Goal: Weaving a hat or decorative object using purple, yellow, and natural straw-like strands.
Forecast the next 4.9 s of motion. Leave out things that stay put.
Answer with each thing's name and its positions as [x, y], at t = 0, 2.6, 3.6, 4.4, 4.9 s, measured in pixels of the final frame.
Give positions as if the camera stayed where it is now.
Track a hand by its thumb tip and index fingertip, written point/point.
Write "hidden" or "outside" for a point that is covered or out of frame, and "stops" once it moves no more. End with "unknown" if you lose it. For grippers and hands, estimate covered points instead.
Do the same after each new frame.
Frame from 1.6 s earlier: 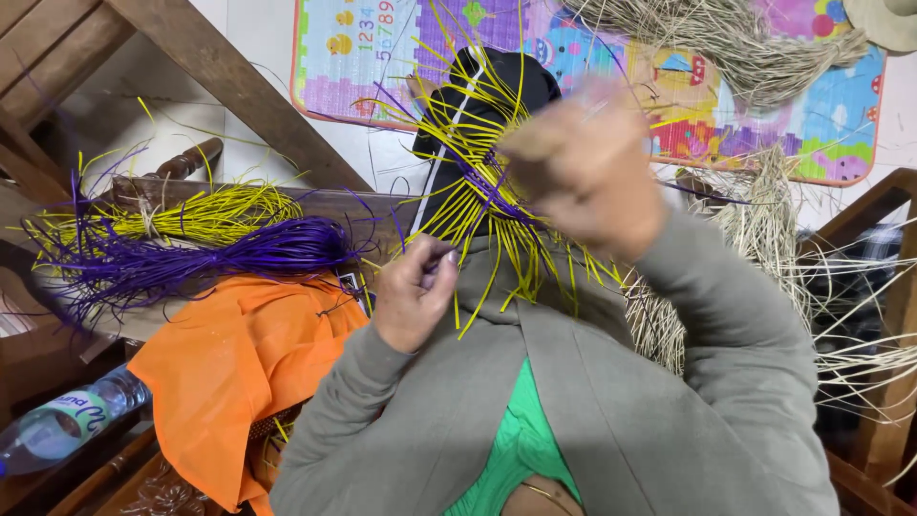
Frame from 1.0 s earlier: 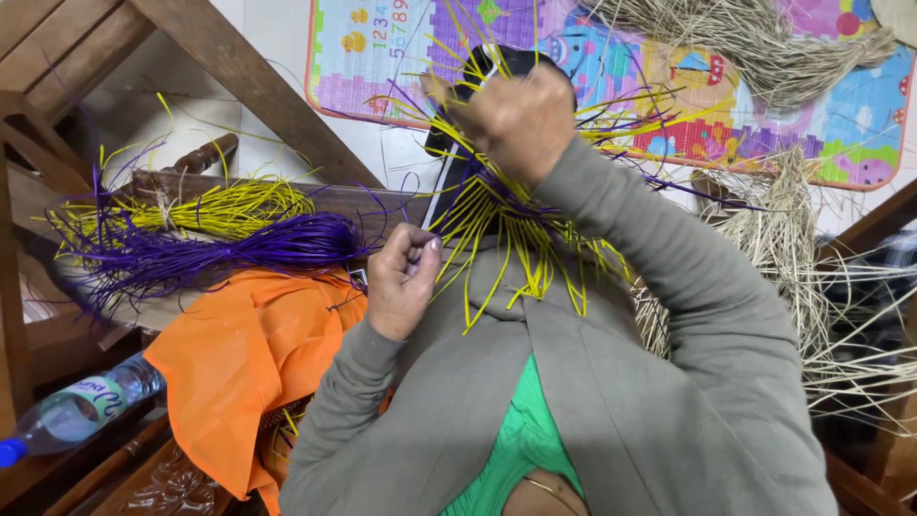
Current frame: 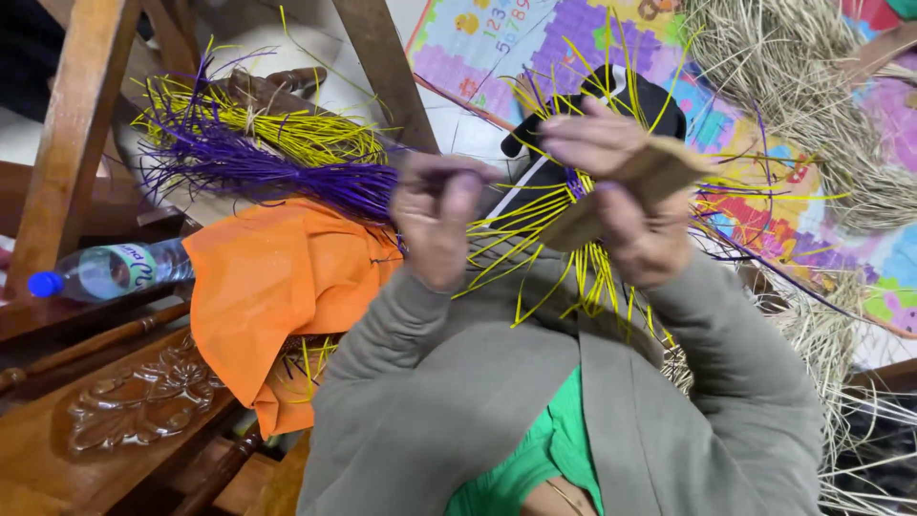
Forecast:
flat wooden scraper: [628, 192] hidden [645, 330] outside outside
single purple strand: [509, 186] hidden [607, 317] [693, 299] [541, 284]
left hand: [460, 182]/[451, 167] [508, 299]/[503, 309] [609, 301]/[598, 315] [507, 311]/[491, 325] [436, 290]/[426, 305]
right hand: [617, 182]/[569, 141] outside [624, 310]/[648, 301] outside outside

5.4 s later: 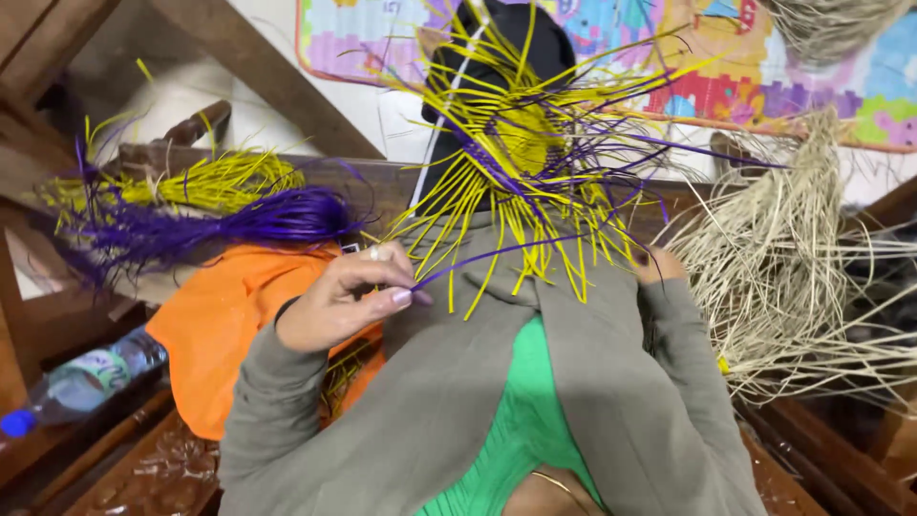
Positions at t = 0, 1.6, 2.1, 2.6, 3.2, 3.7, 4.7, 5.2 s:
yellow and purple woven piece: [523, 143] [523, 143] [523, 143] [515, 155] [510, 159] [509, 158] [520, 158] [519, 155]
single purple strand: [530, 245] [472, 148] [437, 155] [457, 149] [456, 150] [454, 156] [466, 153] [451, 154]
left hand: [405, 299]/[418, 301] [387, 168]/[392, 160] [410, 169]/[418, 153] [393, 195]/[396, 196] [432, 164]/[427, 159] [433, 174]/[427, 175] [446, 166]/[439, 161] [421, 174]/[416, 188]

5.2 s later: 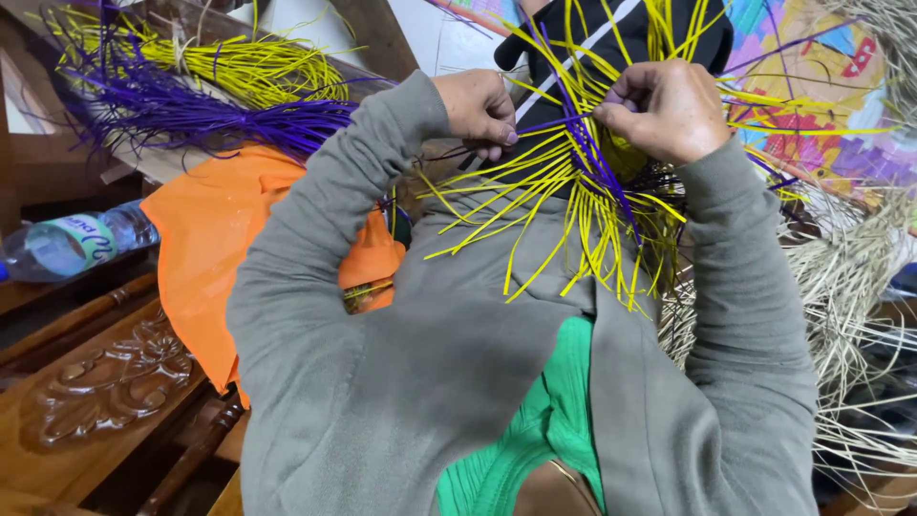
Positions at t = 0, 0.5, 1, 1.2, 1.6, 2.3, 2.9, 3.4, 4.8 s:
single purple strand: [556, 125] [543, 124] [544, 128] [545, 129] [558, 123] [585, 120] [589, 131] hidden hidden
left hand: [516, 135]/[503, 148] [473, 142]/[460, 154] [449, 154]/[435, 164] [461, 151]/[443, 148] [526, 133]/[521, 132] [575, 118]/[578, 112] [574, 133]/[576, 125] [573, 128]/[575, 120] [568, 135]/[575, 127]
right hand: [601, 111]/[620, 106] [599, 111]/[618, 106] [608, 112]/[621, 103] [605, 114]/[618, 107] [605, 112]/[617, 105] [601, 116]/[614, 108] [597, 138]/[609, 123] [595, 145]/[592, 132] [631, 142]/[626, 128]

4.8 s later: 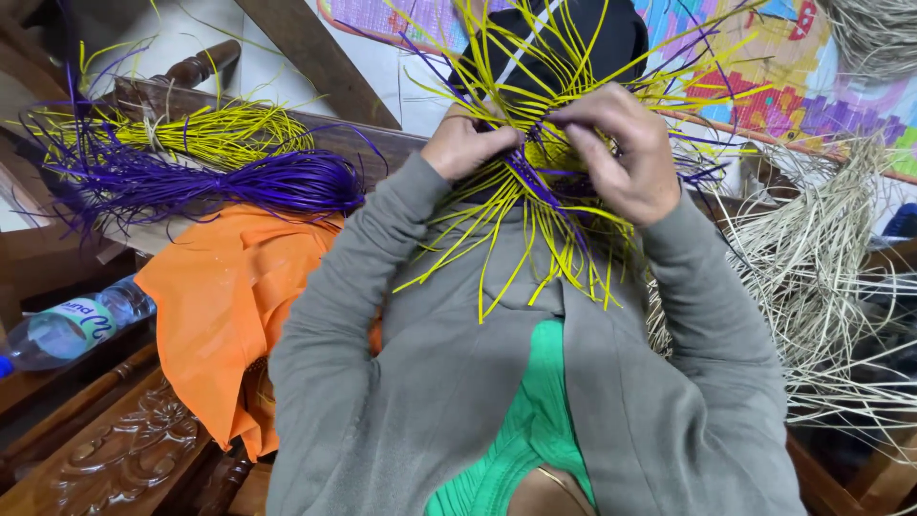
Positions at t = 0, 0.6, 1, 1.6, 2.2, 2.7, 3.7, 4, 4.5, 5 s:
yellow and purple woven piece: [552, 146] [561, 135] [566, 138] [572, 133] [560, 128] [571, 134] [559, 136] stops
left hand: [517, 135]/[523, 126] [516, 121]/[518, 125] [519, 124]/[519, 115] [515, 122]/[499, 129] [510, 113]/[502, 112] [527, 121]/[522, 110] [527, 128]/[521, 127] [525, 122]/[528, 126] [518, 124]/[523, 129] [486, 153]/[505, 140]
right hand: [570, 134]/[563, 122] [532, 152]/[529, 140] [564, 169]/[561, 160] [674, 217]/[678, 213] [701, 246]/[711, 241] [847, 237]/[878, 226] [539, 133]/[546, 119] [540, 136]/[545, 122] [543, 136]/[536, 120] [537, 132]/[524, 116]

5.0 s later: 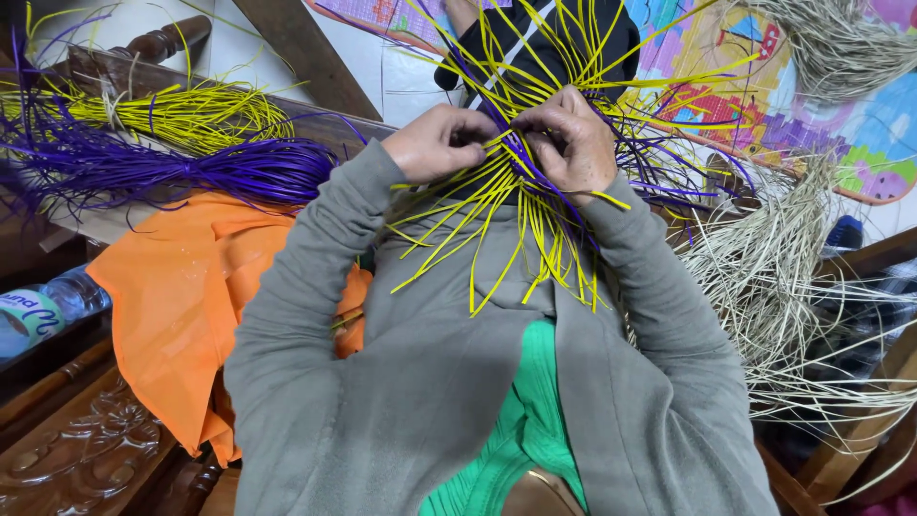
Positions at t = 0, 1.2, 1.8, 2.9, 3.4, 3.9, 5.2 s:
left hand: [479, 155]/[497, 144] [443, 144]/[436, 143] [379, 109]/[370, 112] [512, 128]/[506, 123] [515, 140]/[509, 131] [523, 140]/[514, 131] [522, 127]/[524, 126]
right hand: [531, 138]/[519, 121] [519, 145]/[512, 125] [515, 144]/[512, 122] [522, 144]/[533, 133] [521, 135]/[524, 117] [526, 115]/[540, 102] [535, 160]/[550, 150]

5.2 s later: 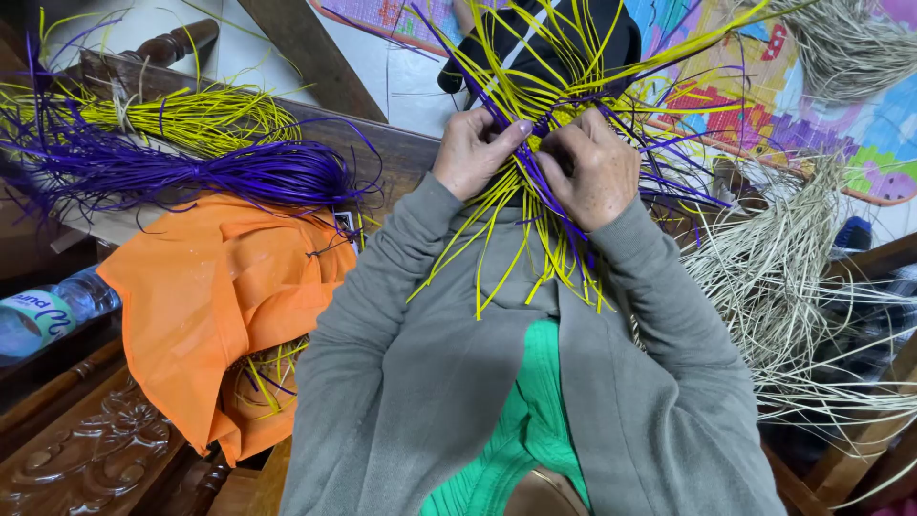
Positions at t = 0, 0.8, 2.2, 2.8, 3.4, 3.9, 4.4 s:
left hand: [524, 126]/[527, 124] [522, 132]/[523, 126] [533, 143]/[527, 136] stops
right hand: [538, 158]/[552, 147] [547, 153]/[561, 144] [559, 120]/[533, 106] [539, 139]/[542, 121] [559, 167]/[549, 152] [550, 162]/[552, 144] [549, 159]/[552, 135]

